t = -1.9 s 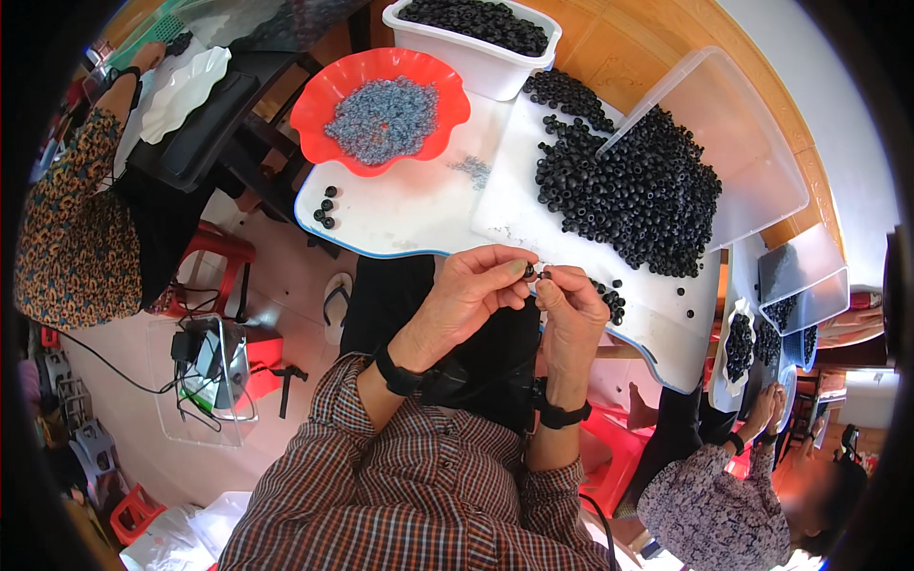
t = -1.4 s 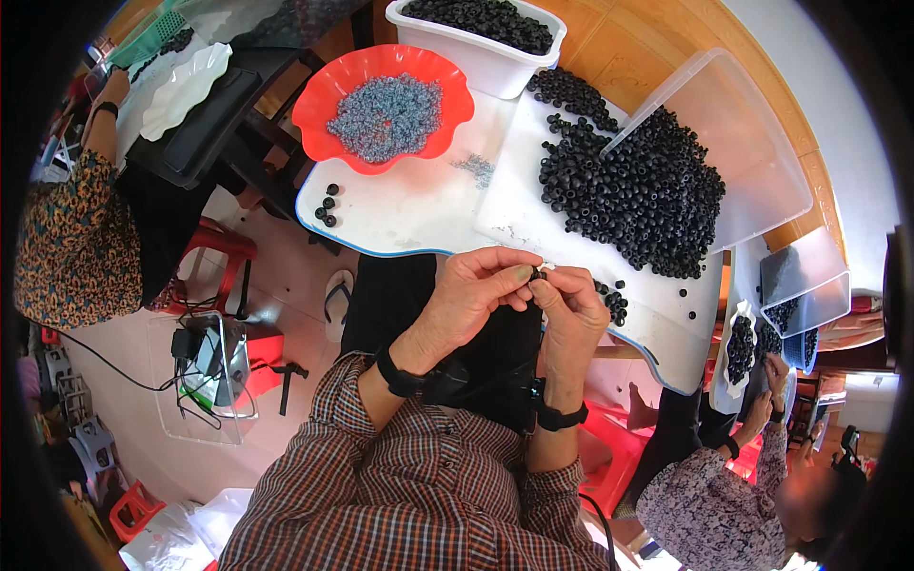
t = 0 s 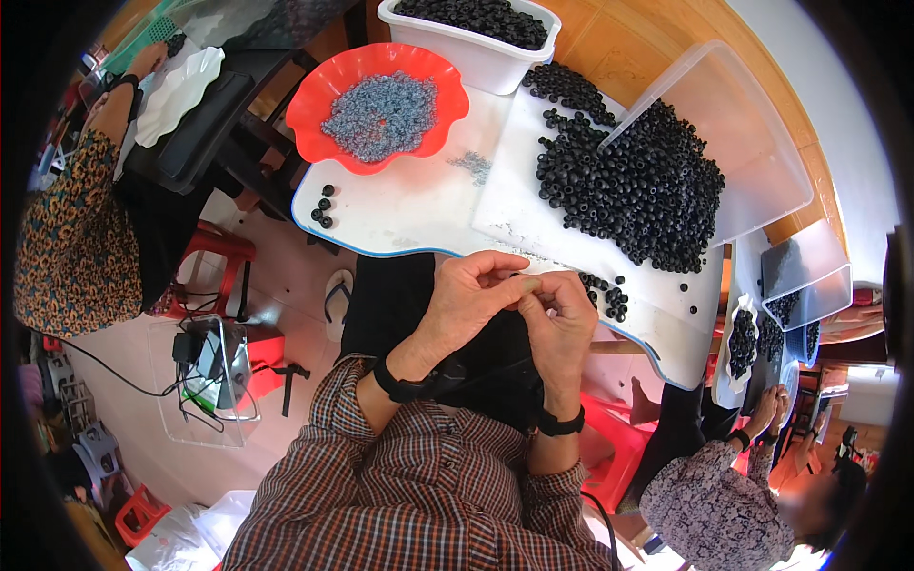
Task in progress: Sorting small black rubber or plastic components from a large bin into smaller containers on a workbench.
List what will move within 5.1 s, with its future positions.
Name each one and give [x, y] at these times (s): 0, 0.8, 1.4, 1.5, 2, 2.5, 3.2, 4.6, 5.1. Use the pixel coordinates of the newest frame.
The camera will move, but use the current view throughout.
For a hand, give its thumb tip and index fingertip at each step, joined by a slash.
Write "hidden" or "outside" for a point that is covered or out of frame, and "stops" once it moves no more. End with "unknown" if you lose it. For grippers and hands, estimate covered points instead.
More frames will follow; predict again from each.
small black round component: hidden hidden hidden hidden hidden hidden hidden [561, 271] [473, 230]
left hand: [527, 281]/[527, 265] [507, 272]/[531, 266] [518, 274]/[535, 262] [523, 280]/[535, 265] [536, 295]/[545, 271] [522, 224]/[529, 214] [484, 156]/[488, 154] [558, 277]/[560, 261] [467, 241]/[472, 217]
right hand: [521, 289]/[530, 287] [540, 282]/[531, 255] [559, 279]/[535, 255] [562, 279]/[535, 257] [556, 277]/[535, 264] [552, 278]/[534, 274] [586, 291]/[571, 286] [609, 307]/[597, 298] [583, 297]/[574, 290]

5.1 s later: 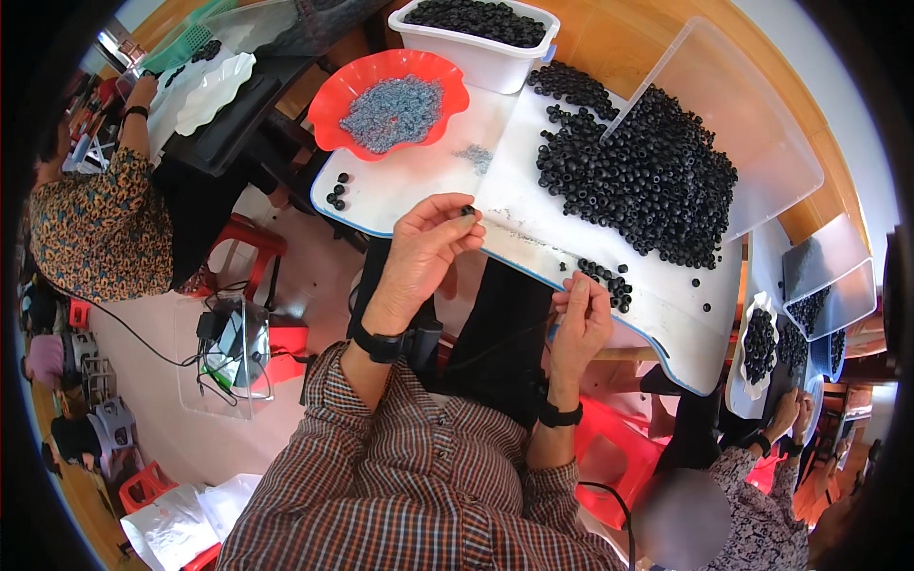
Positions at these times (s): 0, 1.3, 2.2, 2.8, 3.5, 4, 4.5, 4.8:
small black round component: [468, 211] [447, 219] [418, 218] [409, 214] [467, 231] [478, 237] [482, 243] [485, 251]
left hand: [462, 221]/[468, 200] [436, 220]/[449, 207] [404, 218]/[418, 205] [395, 215]/[412, 201] [453, 229]/[469, 221] [465, 236]/[482, 226] [471, 241]/[486, 232] [474, 245]/[489, 235]
right hand: [583, 284]/[575, 278] [486, 202]/[494, 175] [460, 200]/[458, 184] [442, 209]/[441, 199] [486, 237]/[490, 229] [483, 246]/[488, 235] [489, 250]/[492, 237] [547, 259]/[552, 250]

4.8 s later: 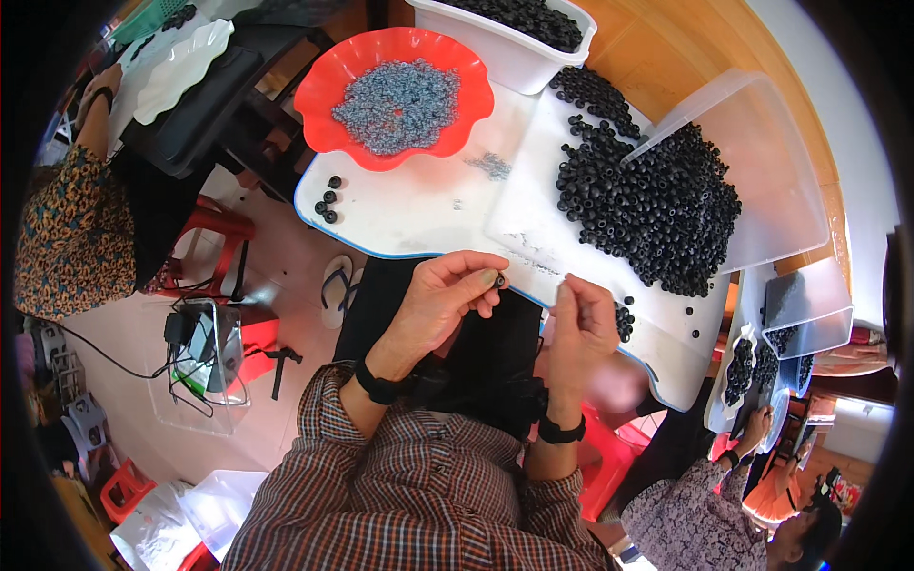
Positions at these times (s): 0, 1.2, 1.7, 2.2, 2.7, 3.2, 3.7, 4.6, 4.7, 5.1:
small black round component: [500, 281] [514, 297] [513, 294] [511, 292] [511, 292] [512, 298] [506, 294] [492, 286] [492, 284] [540, 112]
left hand: [489, 275]/[504, 263] [505, 287]/[520, 281] [500, 286]/[518, 280] [498, 284]/[514, 276] [496, 285]/[514, 277] [499, 289]/[514, 284] [501, 290]/[510, 283] [480, 269]/[501, 271] [481, 267]/[501, 269] [522, 93]/[539, 107]
right hand: [561, 291]/[568, 283] [534, 297]/[534, 281] [528, 296]/[532, 281] [520, 300]/[527, 288] [521, 300]/[527, 291] [518, 304]/[527, 298] [502, 307]/[515, 300] [517, 300]/[513, 298] stops

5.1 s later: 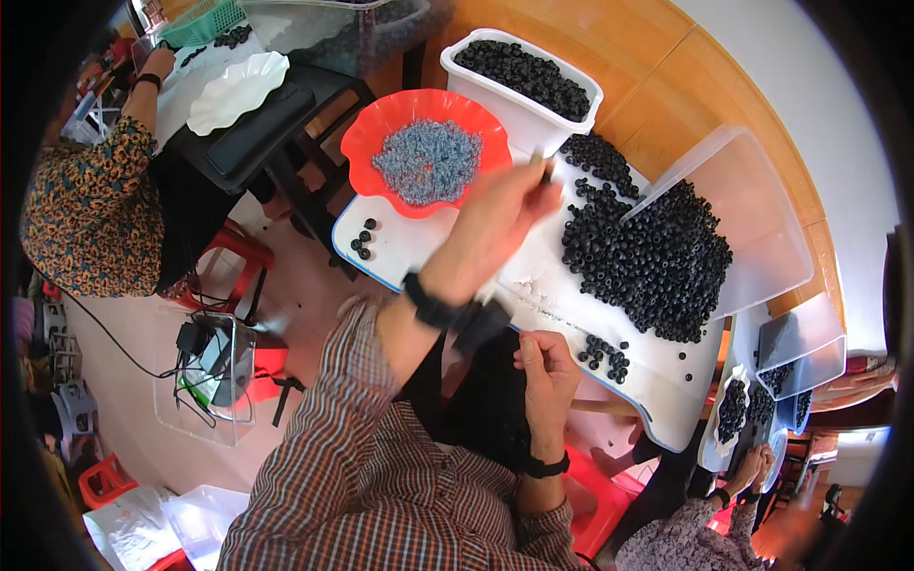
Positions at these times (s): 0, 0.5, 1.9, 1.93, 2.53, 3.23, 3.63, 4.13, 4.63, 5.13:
small black round component: hidden hidden [520, 318] [517, 315] [454, 278] [474, 287] [484, 295] [492, 299] [496, 306] [500, 309]
left hand: [533, 159]/[547, 171] [522, 194]/[532, 196] [516, 326]/[524, 310] [512, 323]/[521, 307] [441, 277]/[453, 265] [461, 285]/[476, 273] [472, 289]/[487, 281] [479, 295]/[494, 286] [485, 298]/[500, 293] [490, 302]/[504, 296]
right hand: [526, 340]/[522, 339] [568, 349]/[565, 351] [550, 326]/[552, 324] [547, 321]/[548, 320] [484, 262]/[488, 245] [496, 291]/[494, 278] [497, 301]/[497, 287] [499, 311]/[502, 289] [507, 308]/[507, 296] [510, 307]/[513, 300]

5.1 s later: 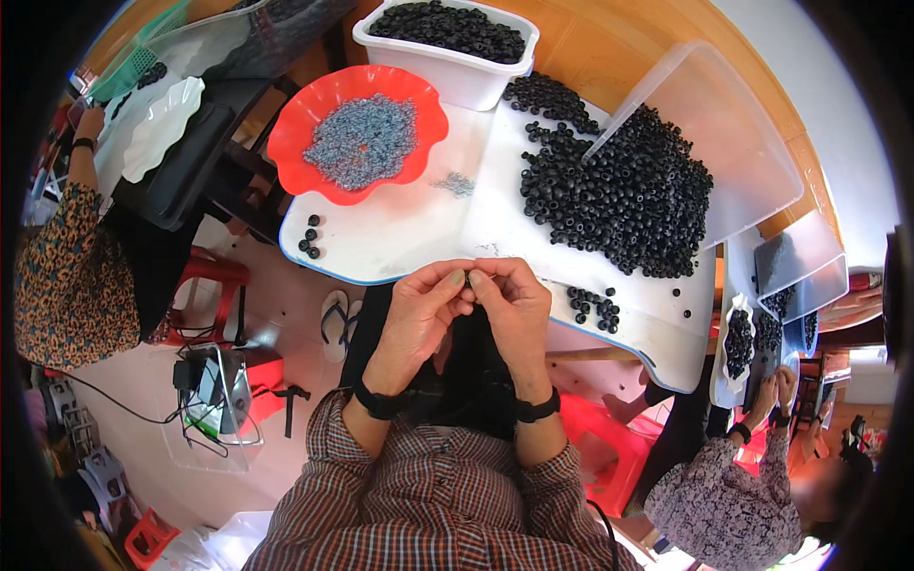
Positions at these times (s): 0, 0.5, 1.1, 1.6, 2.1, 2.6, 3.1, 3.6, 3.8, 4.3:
small black cap: hidden hidden hidden hidden [555, 252] [507, 264] [499, 272] [500, 273] [496, 274] [491, 276]
right hand: [478, 275]/[480, 266] [574, 258]/[581, 247] [573, 255]/[581, 245] [574, 247]/[579, 245] [558, 259]/[562, 254] [510, 270]/[510, 255] [505, 276]/[499, 261] [502, 277]/[497, 266] [498, 278]/[495, 265] [494, 284]/[498, 259]

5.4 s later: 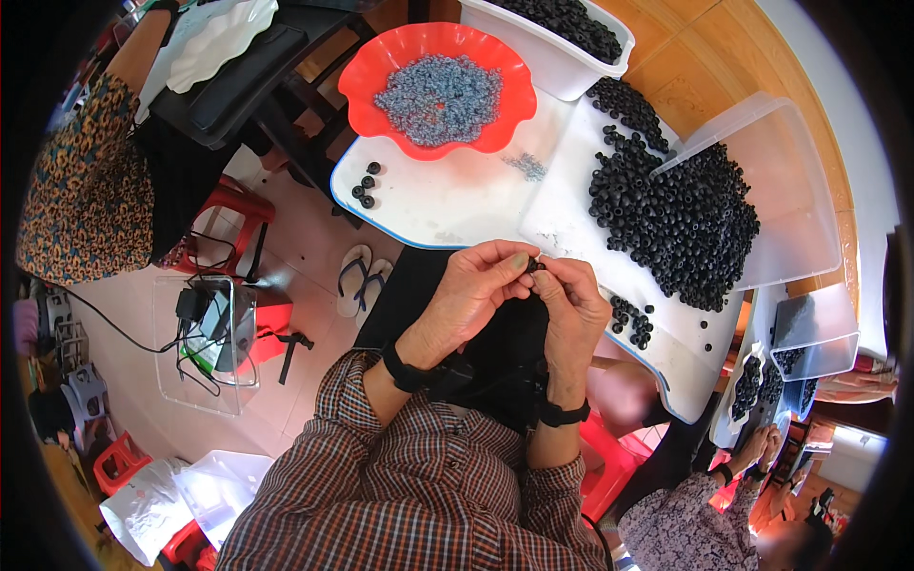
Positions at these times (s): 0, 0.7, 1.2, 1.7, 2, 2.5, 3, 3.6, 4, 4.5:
small black round component: [533, 266] [529, 266] [530, 276] [531, 279] [532, 280] [529, 277] [546, 220] hidden hidden hidden
left hand: [518, 257]/[533, 252] [518, 259]/[533, 250] [520, 267]/[535, 267] [530, 274]/[537, 271] [521, 267]/[542, 270] [517, 264]/[538, 267] [543, 201]/[555, 214] [547, 93]/[555, 98] [511, 185]/[514, 171] [498, 195]/[510, 181]
right hand: [538, 278]/[546, 259] [538, 278]/[543, 263] [539, 283]/[544, 273] [533, 289]/[537, 281] [550, 291]/[553, 280] [558, 290]/[551, 282] [559, 288]/[554, 282] [585, 295]/[580, 290] [580, 304]/[577, 300] [565, 302]/[563, 300]

